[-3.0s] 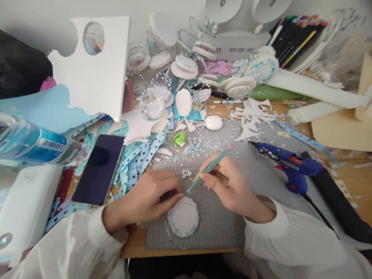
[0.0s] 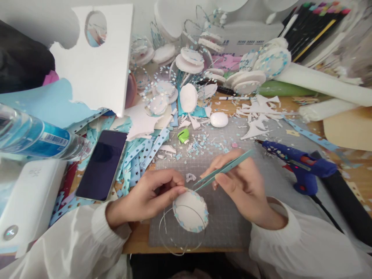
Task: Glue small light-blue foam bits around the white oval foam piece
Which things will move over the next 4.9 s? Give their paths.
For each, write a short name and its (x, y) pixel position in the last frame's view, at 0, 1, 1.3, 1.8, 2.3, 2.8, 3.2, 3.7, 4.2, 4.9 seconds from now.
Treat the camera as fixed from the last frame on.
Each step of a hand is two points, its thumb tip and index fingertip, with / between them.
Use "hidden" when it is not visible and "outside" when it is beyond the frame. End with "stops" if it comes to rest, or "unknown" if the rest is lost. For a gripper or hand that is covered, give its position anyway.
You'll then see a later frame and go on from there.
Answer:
teal tweezers: (223, 170) (219, 171) (225, 174) (271, 146) (225, 155) (232, 156) (221, 174) (220, 166) (209, 159) (211, 160)
white oval foam piece with blue trim and wire loops: (191, 211) (191, 209) (189, 211) (187, 212) (184, 207) stops
left hand: (184, 189)/(181, 194) (183, 189)/(182, 194) (185, 187)/(180, 193) (185, 189)/(181, 196) (184, 184)/(186, 189) (174, 167)/(178, 160) (181, 171)/(181, 167) (179, 168)/(180, 170) (173, 162)/(177, 167) (179, 166)/(181, 170)
right hand: (217, 173)/(219, 169) (213, 175)/(215, 174) (215, 181)/(216, 177) (238, 148)/(252, 142) (214, 154)/(215, 156) (215, 154)/(218, 157) (207, 174)/(212, 177) (203, 166)/(206, 166) (198, 162)/(203, 160) (203, 163)/(210, 161)

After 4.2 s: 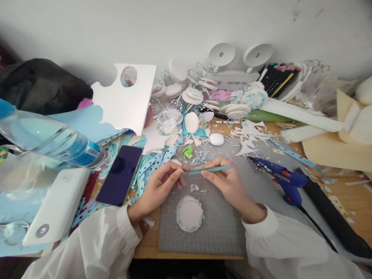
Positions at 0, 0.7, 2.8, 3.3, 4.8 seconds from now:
teal tweezers: (210, 170) (212, 170) (167, 205) (168, 205) (172, 206)
blue hot glue gun: (282, 174) (282, 174) hidden (293, 156) (224, 170)
small light-blue foam bit: (187, 173) (187, 174) (180, 176) (183, 176) (189, 178)
left hand: (183, 170)/(185, 175) (187, 174)/(188, 178) (180, 182)/(175, 198) (181, 184)/(176, 200) (185, 190)/(178, 204)

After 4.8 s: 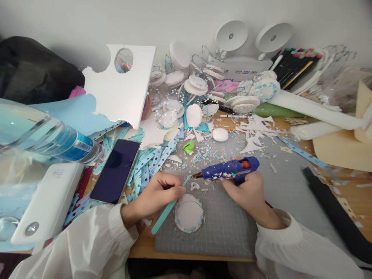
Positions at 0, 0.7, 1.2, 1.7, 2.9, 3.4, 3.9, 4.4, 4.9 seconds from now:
teal tweezers: (170, 207) (170, 208) (171, 213) hidden (216, 177) (216, 178) (214, 177) (214, 175) (222, 166)
blue hot glue gun: (228, 170) (241, 164) (309, 170) (296, 175) stops
small light-blue foam bit: (189, 177) (188, 178) hidden hidden (197, 195) (197, 193) (197, 194) (198, 195) hidden
left hand: (185, 190)/(176, 205) (185, 190)/(176, 205) (184, 185)/(184, 203) unknown
right hand: (224, 175)/(233, 187) (232, 167)/(238, 175) (291, 172)/(299, 173) (240, 193)/(229, 189) (209, 182)/(217, 180) (208, 181)/(216, 181) (207, 180)/(215, 179) (206, 178)/(215, 176) (216, 168)/(223, 167)

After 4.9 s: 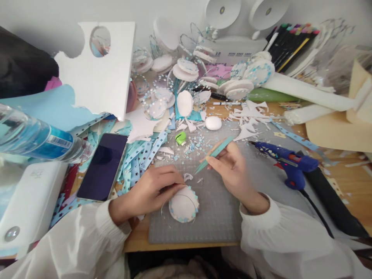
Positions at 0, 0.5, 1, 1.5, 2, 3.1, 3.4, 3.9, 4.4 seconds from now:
teal tweezers: (213, 155) (227, 151) (216, 154) (219, 158) (206, 167) (203, 184) (199, 186) (205, 181) (208, 184)
left hand: (182, 185)/(187, 188) (182, 188)/(189, 188) (168, 165)/(177, 163) (168, 163)/(174, 160) (173, 167)/(176, 161) (179, 176)/(183, 176) stops
right hand: (207, 157)/(214, 156) (212, 149)/(222, 152) (206, 153)/(211, 157) (204, 159)/(216, 160) (197, 172)/(210, 170) (197, 175)/(187, 176) (187, 178)/(187, 179) (190, 172)/(191, 175) (190, 173)/(191, 178)

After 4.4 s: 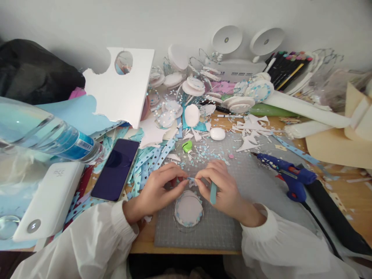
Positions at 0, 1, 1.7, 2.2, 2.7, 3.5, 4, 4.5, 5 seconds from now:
teal tweezers: (213, 190) (253, 163) (214, 176) (215, 174) (243, 150) (227, 159) (231, 157) (215, 170) (218, 167)
left hand: (187, 182)/(189, 181) (155, 151)/(156, 155) (182, 179)/(186, 164) (179, 173)/(180, 174) (166, 157)/(172, 155) (159, 157)/(168, 155) (160, 157)/(170, 158) (182, 177)/(189, 169) (177, 167)/(182, 162)
right hand: (197, 179)/(198, 183) (262, 151)/(235, 154) (207, 174)/(202, 176) (211, 175)/(203, 175) (243, 145)/(238, 144) (218, 157)/(218, 156) (222, 154)/(222, 156) (207, 168)/(207, 170) (214, 166)/(212, 167)

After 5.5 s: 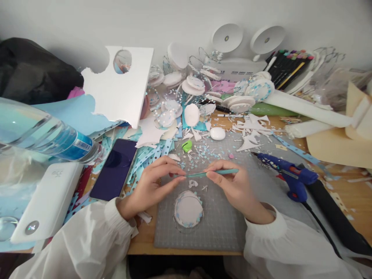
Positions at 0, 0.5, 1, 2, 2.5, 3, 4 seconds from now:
teal tweezers: (213, 174) (213, 173) (214, 173) (181, 213) (155, 198) (156, 199) (163, 202)
blue hot glue gun: (288, 170) (288, 170) (288, 170) (288, 170) (288, 170) (315, 163) (229, 169)
left hand: (183, 178)/(186, 176) (182, 175)/(183, 179) (181, 176)/(183, 180) (179, 178)/(176, 192) (173, 171)/(164, 187) (175, 173)/(165, 190) (182, 179)/(168, 195)
right hand: (207, 172)/(207, 174) (207, 171)/(207, 172) (211, 171)/(210, 171) (183, 210)/(172, 207) (284, 191)/(304, 182) (286, 171)/(301, 175) (217, 171)/(227, 172)

